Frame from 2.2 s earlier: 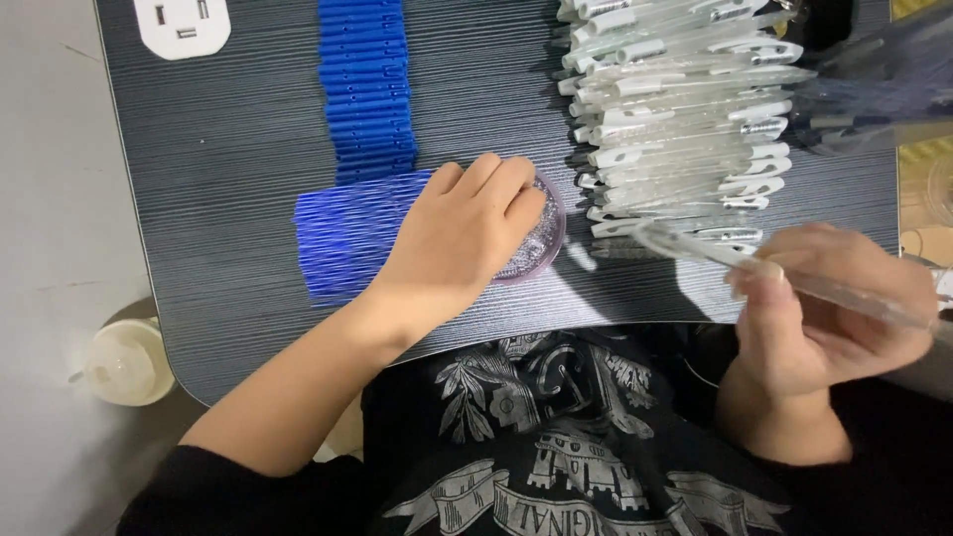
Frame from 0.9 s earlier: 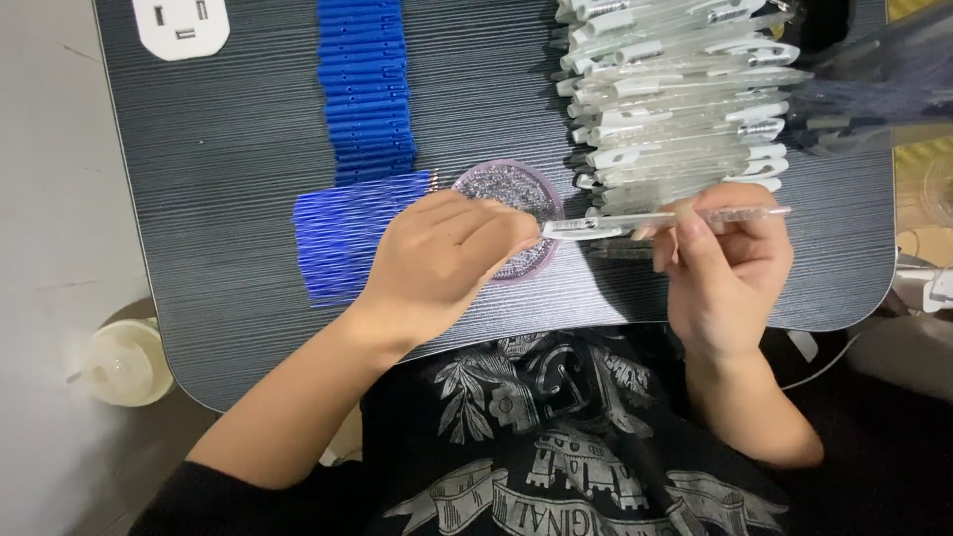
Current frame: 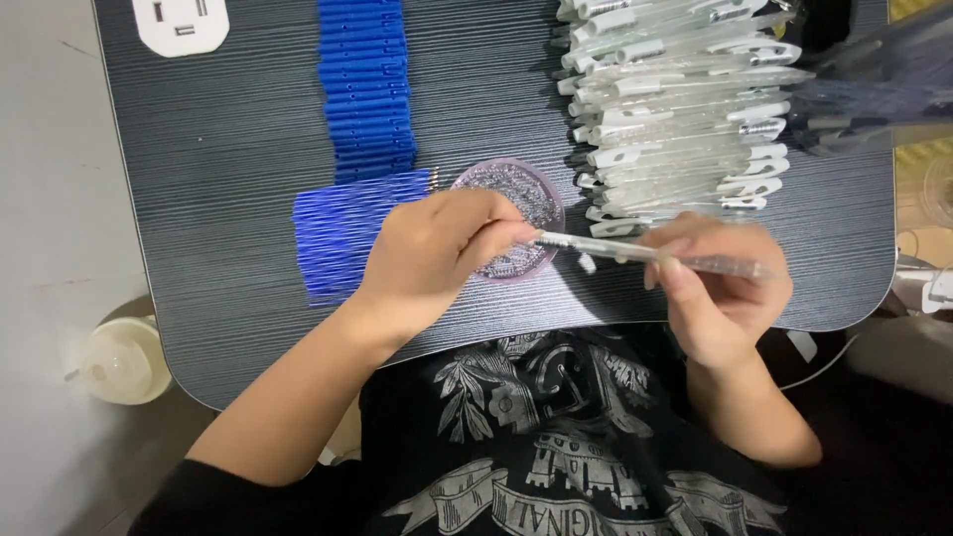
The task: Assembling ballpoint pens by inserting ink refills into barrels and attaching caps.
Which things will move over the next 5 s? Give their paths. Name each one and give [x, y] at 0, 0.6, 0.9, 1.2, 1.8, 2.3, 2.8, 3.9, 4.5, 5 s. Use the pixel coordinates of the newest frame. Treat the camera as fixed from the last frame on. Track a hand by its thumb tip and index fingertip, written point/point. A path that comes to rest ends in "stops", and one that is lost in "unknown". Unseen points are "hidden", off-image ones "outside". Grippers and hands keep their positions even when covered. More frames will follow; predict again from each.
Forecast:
clear pen barrel with white clip: [652, 255] [640, 296] [661, 267] [651, 237] [673, 228] [662, 224] [649, 221] [662, 243] [679, 223] [636, 220]
left hand: [528, 235]/[516, 229] [527, 222]/[495, 230] [526, 218]/[489, 224] [522, 224]/[502, 231] [528, 248]/[512, 234] [529, 256]/[514, 242] [536, 264]/[532, 252] [508, 254]/[498, 182] [306, 195]/[300, 180] [304, 204]/[291, 198]
right hand: [663, 268]/[679, 253] [640, 301]/[657, 301] [671, 278]/[683, 267] [673, 239]/[690, 229] [701, 226]/[717, 219] [699, 220]/[702, 213] [693, 213]/[683, 216] [682, 224]/[666, 231] [701, 215]/[684, 219] [687, 223]/[678, 209]

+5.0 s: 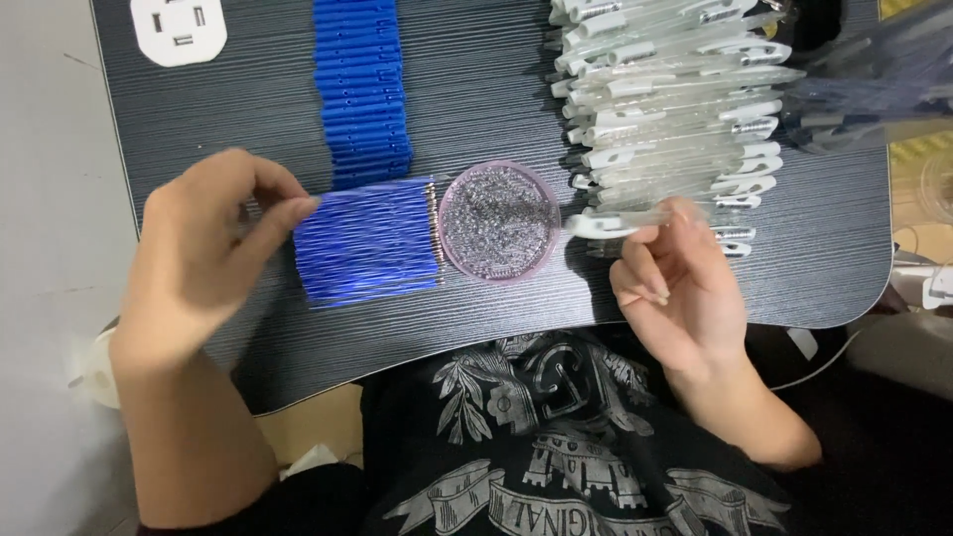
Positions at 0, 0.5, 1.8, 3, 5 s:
clear pen barrel with white clip: [633, 222] [639, 232] [612, 227] [622, 232] [650, 342]
thin blue ink refill: [372, 189] [444, 242] [623, 224] [633, 231] [665, 343]
blue pen cap: hidden hidden [422, 210] [484, 246] [484, 330]
left hand: [306, 210]/[293, 204] [371, 255]/[352, 253] [403, 216]/[394, 197] [449, 247]/[443, 241] [473, 320]/[463, 343]
right hand: [683, 225]/[674, 211] [679, 234]/[678, 230] [660, 224]/[659, 218] [671, 222]/[666, 225] [669, 367]/[679, 333]

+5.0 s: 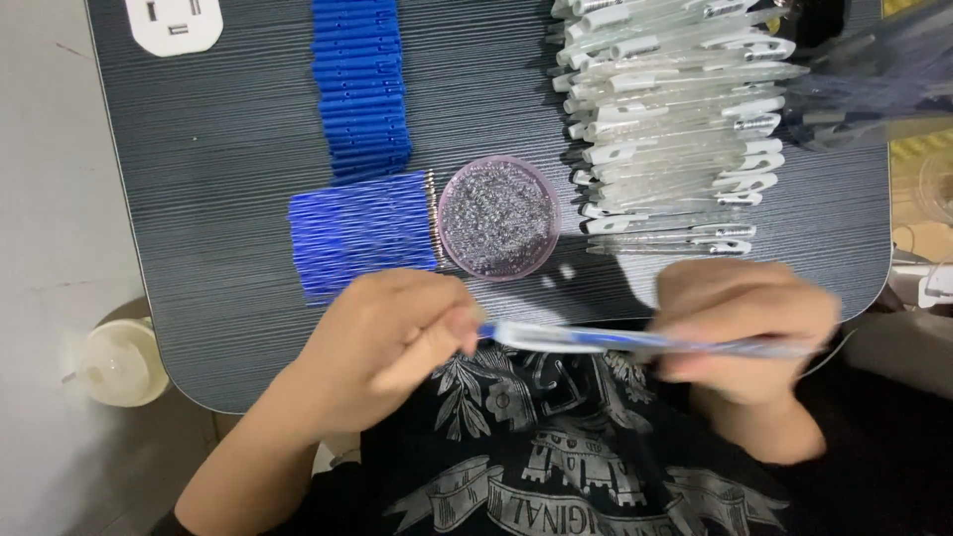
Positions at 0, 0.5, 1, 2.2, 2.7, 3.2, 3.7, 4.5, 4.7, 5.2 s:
clear pen barrel with white clip: [670, 247] [670, 247] [670, 247] [683, 235] [639, 241] [609, 290] [581, 275] [599, 230] [570, 245] [600, 247]
thin blue ink refill: hidden hidden hidden hidden hidden hidden [371, 179] [427, 239] [473, 257] [605, 241]
left hand: [475, 320]/[465, 344] [458, 326]/[460, 323] [469, 288]/[460, 281] [523, 271]/[523, 262] [434, 270]/[402, 226] [329, 204]/[320, 188] [312, 198]/[302, 192] [379, 250]/[365, 248] [416, 274]/[408, 263] [354, 173]/[348, 159]

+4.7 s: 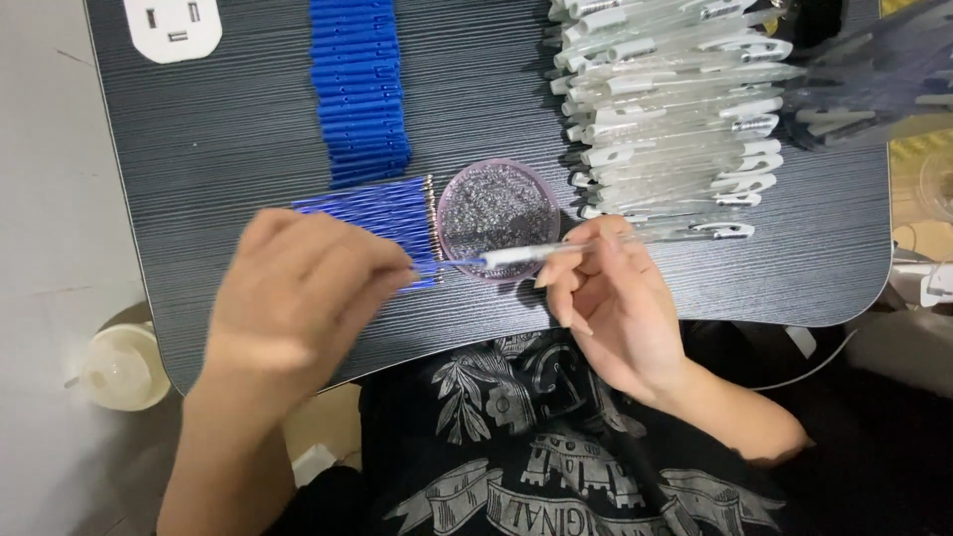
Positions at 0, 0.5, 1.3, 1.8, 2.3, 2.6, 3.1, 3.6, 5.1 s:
clear pen barrel with white clip: [566, 249] [595, 251] [608, 245] [602, 305] [612, 276] [612, 322] [606, 292] [632, 318] [591, 287]
thin blue ink refill: [469, 262] [601, 245] [619, 243] [620, 306] [623, 273] [628, 325] [618, 286] [646, 315] [606, 283]
blue pen cap: hidden hidden [484, 258] [454, 304] [486, 302] [458, 305] [511, 332] [501, 345] [476, 315]
left hand: [413, 280]/[405, 269] [351, 178]/[344, 165] [433, 274]/[448, 252] [432, 291]/[446, 272] [468, 298]/[448, 303] [428, 277]/[405, 344] [513, 323]/[499, 308] [518, 354]/[482, 343] [489, 312]/[462, 313]
right hand: [605, 239]/[579, 245] [625, 227]/[605, 230] [646, 238]/[621, 240] [606, 325]/[602, 302] [640, 282]/[619, 269] [609, 336]/[610, 320] [630, 278]/[614, 296] [619, 337]/[613, 312] [697, 263]/[670, 265]

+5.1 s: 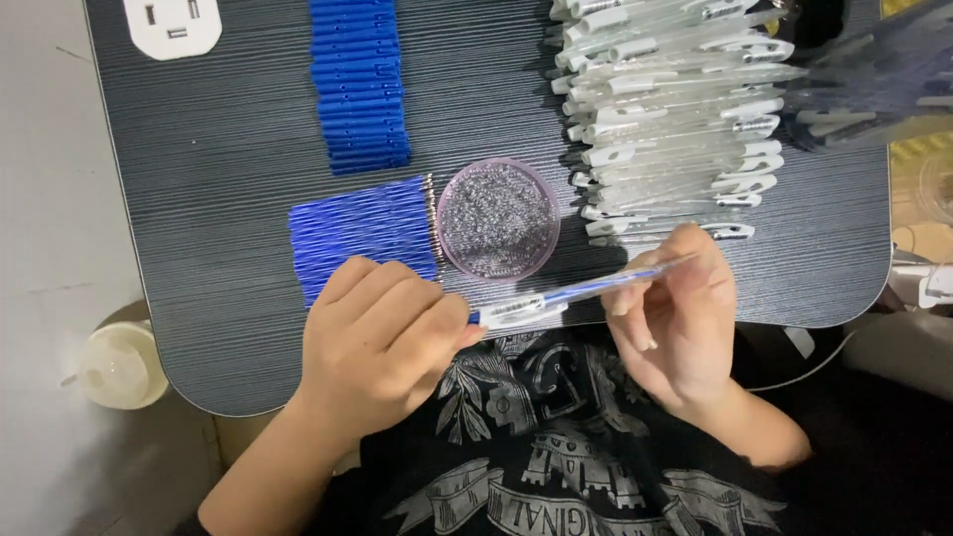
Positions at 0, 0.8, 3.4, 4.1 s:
clear pen barrel with white clip: [590, 289] [609, 294] hidden hidden
clear pen barrel with white clip: [672, 232] [672, 232] [672, 232] [651, 293]
left hand: [486, 314]/[459, 316] [475, 321]/[468, 339] [239, 433]/[205, 447] [326, 143]/[316, 147]
right hand: [697, 264]/[669, 266] [702, 284]/[688, 274] outside/[931, 159] [648, 307]/[647, 288]

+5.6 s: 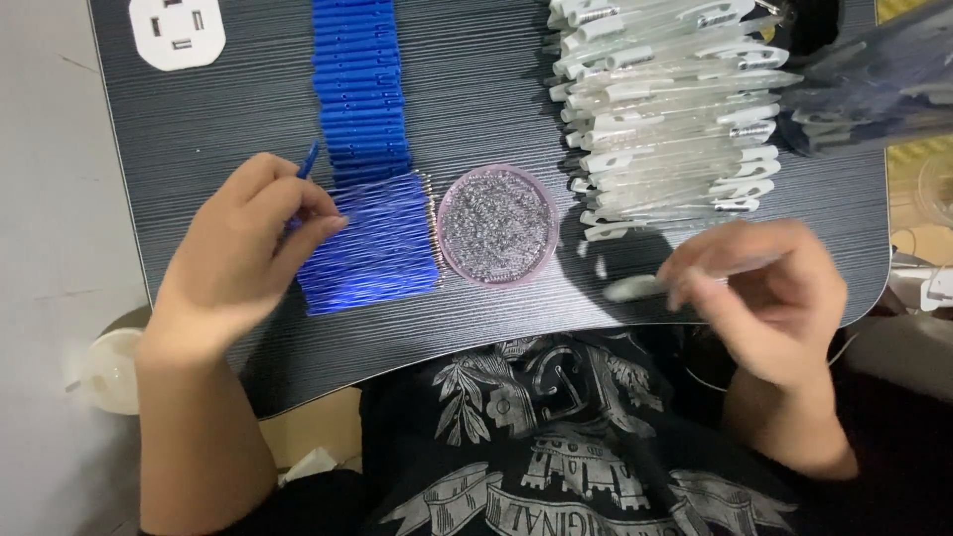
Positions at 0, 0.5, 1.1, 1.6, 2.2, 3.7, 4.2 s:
clear pen barrel with white clip: [707, 274] [654, 222] [590, 237] [598, 228] [641, 302] [714, 227] [732, 218]
thin blue ink refill: hidden [436, 246] [495, 260] [609, 220] [656, 300] [535, 275] [508, 257]
blue pen cap: [307, 164] [373, 193] [433, 218] [471, 262] [498, 238] [502, 219] [488, 226]
left hand: [336, 224]/[326, 217] [397, 256]/[388, 243] [455, 282]/[441, 248] [434, 281]/[433, 268] [477, 270]/[526, 258] [530, 298]/[532, 250] [501, 264]/[495, 249]
right hand: [692, 276]/[712, 262] [717, 216]/[714, 208] [647, 223]/[639, 216] [661, 202]/[647, 194] [651, 302]/[638, 294] [759, 208]/[753, 205] [787, 203]/[775, 202]

